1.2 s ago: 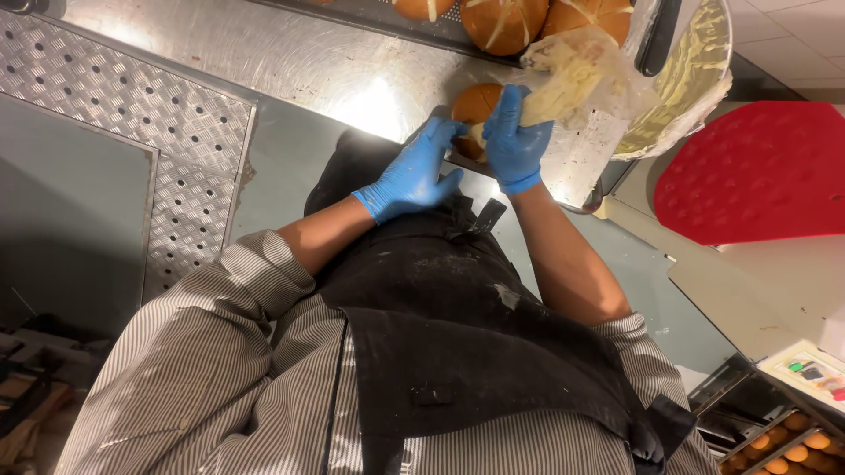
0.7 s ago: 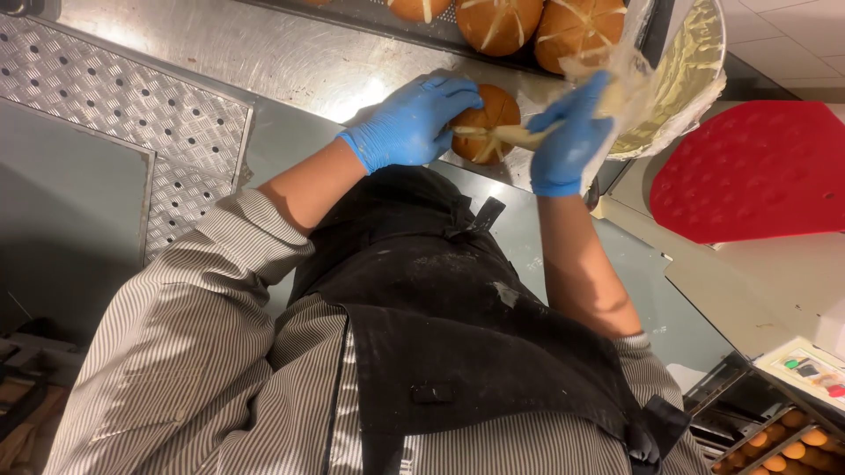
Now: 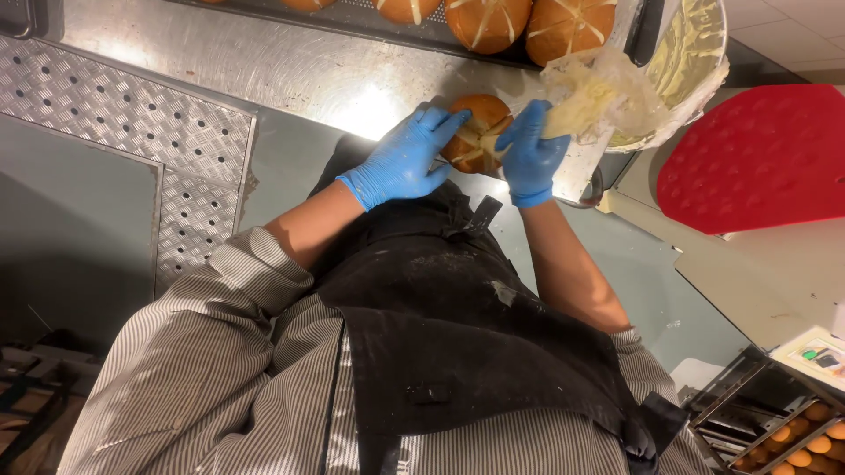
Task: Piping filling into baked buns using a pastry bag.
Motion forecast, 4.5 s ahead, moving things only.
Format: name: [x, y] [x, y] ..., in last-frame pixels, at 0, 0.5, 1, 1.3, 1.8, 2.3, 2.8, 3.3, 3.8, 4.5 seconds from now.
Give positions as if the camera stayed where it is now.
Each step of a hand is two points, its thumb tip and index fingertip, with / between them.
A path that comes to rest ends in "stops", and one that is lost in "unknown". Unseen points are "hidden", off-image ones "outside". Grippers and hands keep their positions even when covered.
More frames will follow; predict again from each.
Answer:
round scored bun with cream filling: [475, 132] [470, 129] [483, 134] [466, 133] [467, 135] [455, 132] [468, 136] [463, 140] [460, 139] [477, 136]
clear pastry bag of cream filling: [574, 110] [547, 85] [618, 127] [632, 144] [594, 101] [522, 68] [581, 98] [568, 99] [525, 76] [691, 174]
left hand: [445, 170]/[462, 109] [442, 163]/[451, 110] [448, 139]/[487, 119] [419, 143]/[445, 120] [433, 171]/[449, 117] [426, 172]/[437, 118] [428, 138]/[464, 109] [419, 169]/[449, 116] [430, 167]/[445, 116] [464, 165]/[458, 133]
right hand: [541, 104]/[521, 126] [496, 87]/[490, 101] [692, 112]/[642, 138] [695, 137]/[662, 129] [597, 94]/[563, 110] [482, 77]/[470, 97] [613, 77]/[572, 100] [554, 101]/[528, 119] [483, 83]/[476, 99] [724, 180]/[670, 194]

